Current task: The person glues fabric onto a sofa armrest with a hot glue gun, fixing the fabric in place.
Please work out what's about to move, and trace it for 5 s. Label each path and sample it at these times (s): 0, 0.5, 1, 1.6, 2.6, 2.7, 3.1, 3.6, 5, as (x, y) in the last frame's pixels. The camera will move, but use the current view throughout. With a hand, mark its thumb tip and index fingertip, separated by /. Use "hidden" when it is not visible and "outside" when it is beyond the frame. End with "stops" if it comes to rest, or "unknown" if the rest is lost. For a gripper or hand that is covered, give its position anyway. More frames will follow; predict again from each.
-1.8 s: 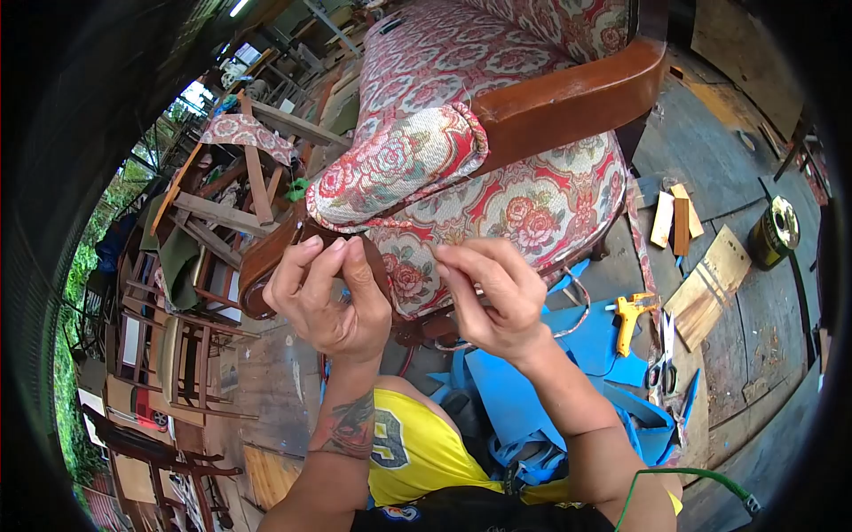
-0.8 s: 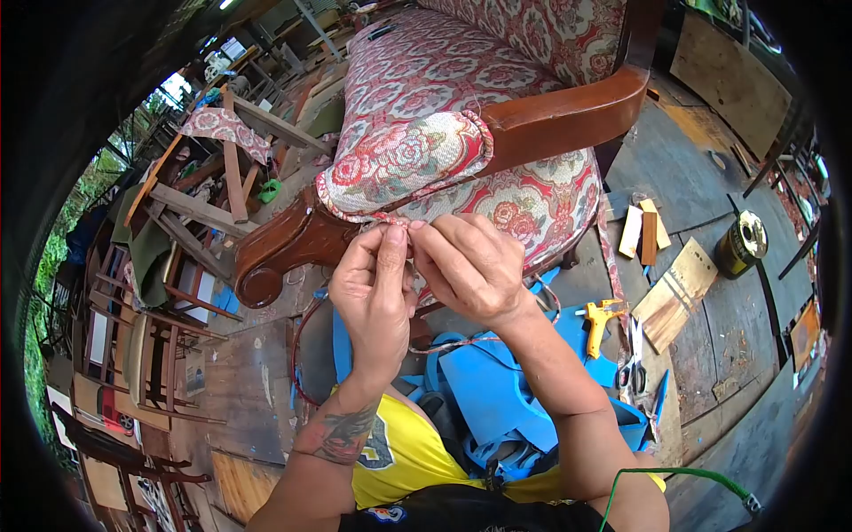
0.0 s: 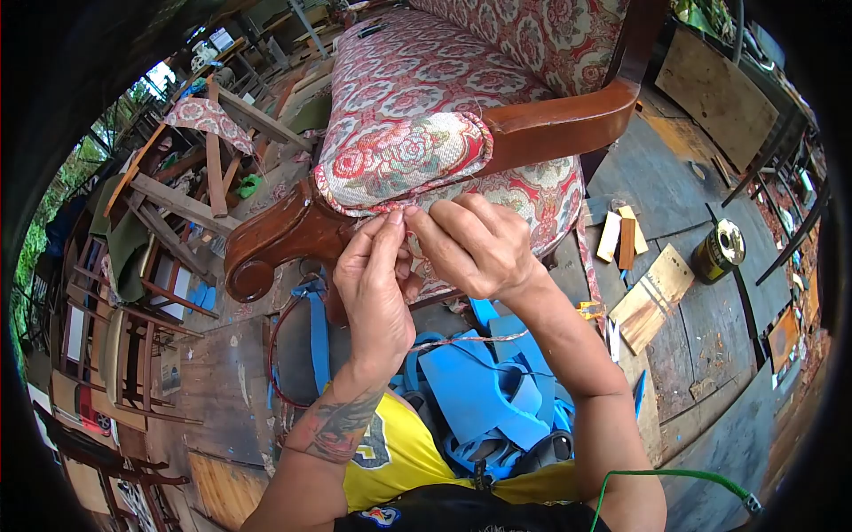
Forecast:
left hand: (389, 216)/(402, 216) (389, 239)/(381, 226) (381, 241)/(391, 216) (383, 245)/(390, 207) (382, 246)/(390, 205) (383, 247)/(390, 206) (383, 248)/(390, 206) (381, 255)/(389, 225) (380, 238)/(385, 209)
right hand: (435, 240)/(421, 209) (435, 235)/(420, 202) (433, 232)/(421, 200) (432, 228)/(422, 195) (428, 233)/(414, 199) (429, 232)/(415, 197) (429, 232)/(413, 198) (428, 225)/(411, 196) (418, 237)/(411, 197)

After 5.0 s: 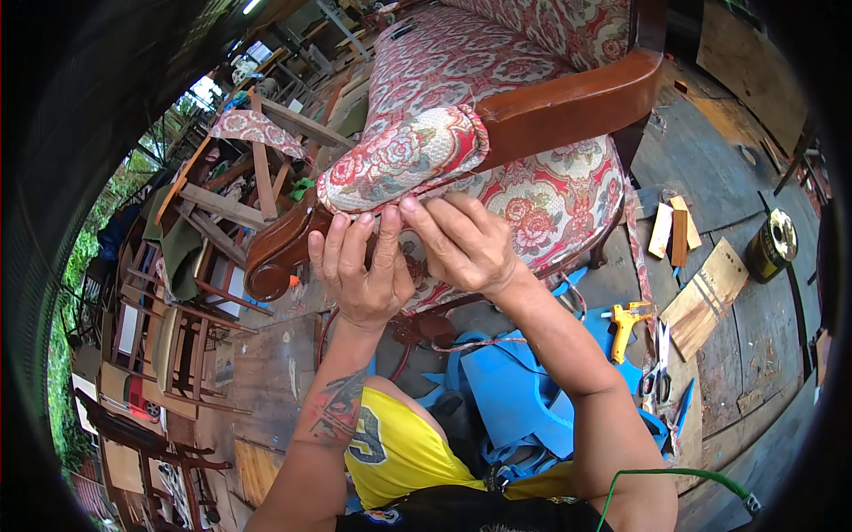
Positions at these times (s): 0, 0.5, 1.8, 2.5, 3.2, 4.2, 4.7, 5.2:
yellow hot glue gun: (624, 325) (624, 325) (624, 325) (623, 317) (688, 260) (470, 281) stops
left hand: (391, 240)/(390, 211) (397, 239)/(388, 209) (406, 233)/(397, 203) (413, 229)/(392, 202) (405, 235)/(389, 205) stops
right hand: (428, 237)/(410, 198) (428, 236)/(416, 200) (477, 214)/(487, 219) (604, 333)/(637, 312) (663, 268)/(649, 248) (468, 318)/(470, 297) (460, 317)/(465, 299) (463, 306)/(463, 298)

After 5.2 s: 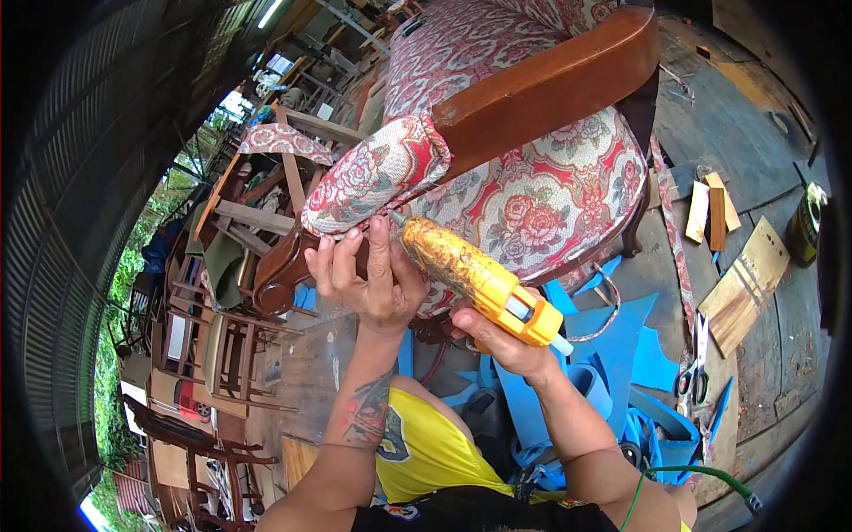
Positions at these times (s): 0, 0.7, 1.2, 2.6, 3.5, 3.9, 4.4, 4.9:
yellow hot glue gun: (479, 281) (477, 277) (477, 276) (512, 277) (525, 272) (530, 274) (542, 274) (559, 275)
left hand: (392, 244)/(379, 217) (390, 245)/(377, 218) (391, 244)/(378, 217) (393, 238)/(384, 214) (378, 229)/(374, 223) (385, 213)/(375, 218) (382, 216)/(381, 213) (385, 225)/(381, 220)
right hand: (453, 316)/(457, 307) (449, 317)/(456, 306) (449, 316)/(455, 302) (473, 323)/(475, 305) (487, 320)/(486, 297) (492, 327)/(490, 295) (501, 323)/(502, 298) (527, 333)/(513, 298)

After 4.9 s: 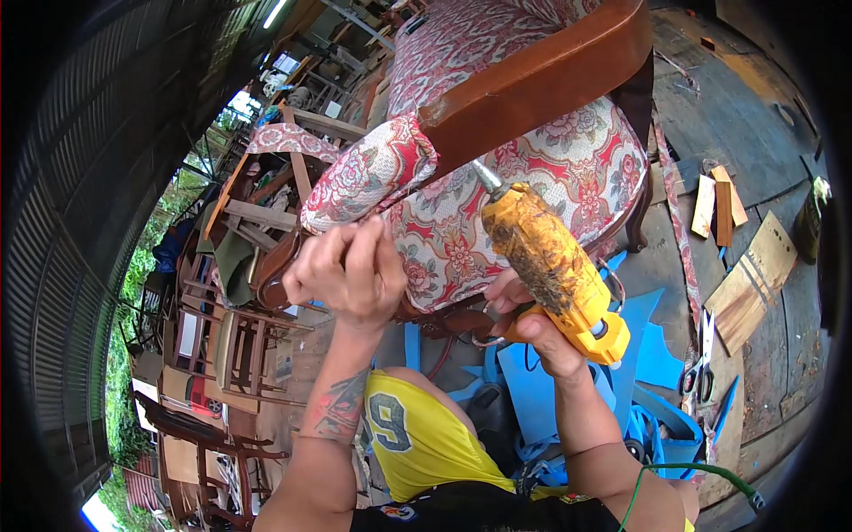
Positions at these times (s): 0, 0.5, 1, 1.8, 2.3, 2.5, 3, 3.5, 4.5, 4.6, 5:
yellow hot glue gun: (551, 270) (700, 261) (674, 294) (658, 316) stops
left hand: (380, 223)/(375, 218) (423, 246)/(407, 221) (375, 262)/(365, 256) (368, 221)/(286, 188) (371, 218)/(283, 184) (370, 215)/(282, 184) (370, 214)/(280, 184) (363, 216)/(278, 190) (372, 245)/(385, 244) (372, 246)/(385, 243) (382, 245)/(392, 238)
right hand: (515, 327)/(504, 293) (667, 269)/(647, 244) (669, 305)/(696, 293) (415, 213)/(392, 197) (414, 215)/(386, 200) (417, 215)/(383, 200) (410, 220)/(382, 198) (402, 218)/(382, 202) (425, 229)/(387, 205) (432, 223)/(394, 199) (427, 221)/(397, 201)

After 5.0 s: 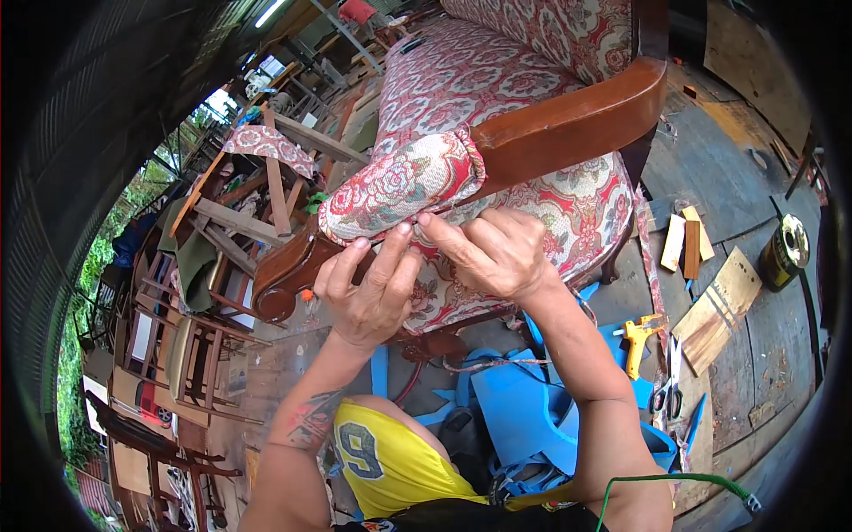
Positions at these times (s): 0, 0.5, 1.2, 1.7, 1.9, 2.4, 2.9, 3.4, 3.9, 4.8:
floral fabric piping strip: (410, 219) (411, 217) (406, 222) (408, 219) (408, 219) (408, 219) (408, 219) (406, 222) (391, 230) (389, 231)
left hand: (396, 260)/(412, 255) (406, 265)/(412, 252) (384, 253)/(390, 236) (397, 241)/(404, 227) (397, 241)/(407, 224) (409, 246)/(417, 237) (398, 233)/(369, 234) (392, 240)/(345, 232) (342, 243)/(315, 220) (364, 240)/(321, 217)
right hand: (449, 240)/(428, 216) (454, 240)/(425, 216) (456, 242)/(419, 215) (437, 236)/(424, 211) (445, 238)/(426, 210) (447, 236)/(431, 211) (432, 225)/(430, 211) (427, 226)/(431, 214) (409, 224)/(426, 214) (410, 223)/(426, 215)

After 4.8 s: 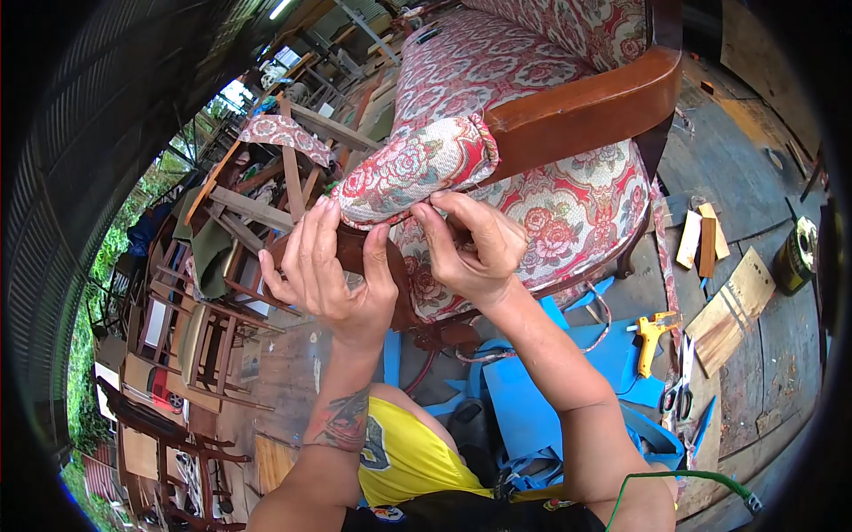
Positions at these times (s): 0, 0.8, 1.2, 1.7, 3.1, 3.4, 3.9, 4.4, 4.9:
floral fabric piping strip: (402, 215) (403, 216) (403, 215) (405, 215) (410, 209) (409, 209) (408, 211) (418, 206) (418, 207)
left hand: (377, 224)/(333, 199) (395, 253)/(396, 226) (402, 253)/(401, 224) (405, 252)/(401, 225) (418, 243)/(411, 214) (417, 242)/(408, 214) (414, 241)/(409, 215) (417, 242)/(418, 216) (416, 244)/(406, 216)

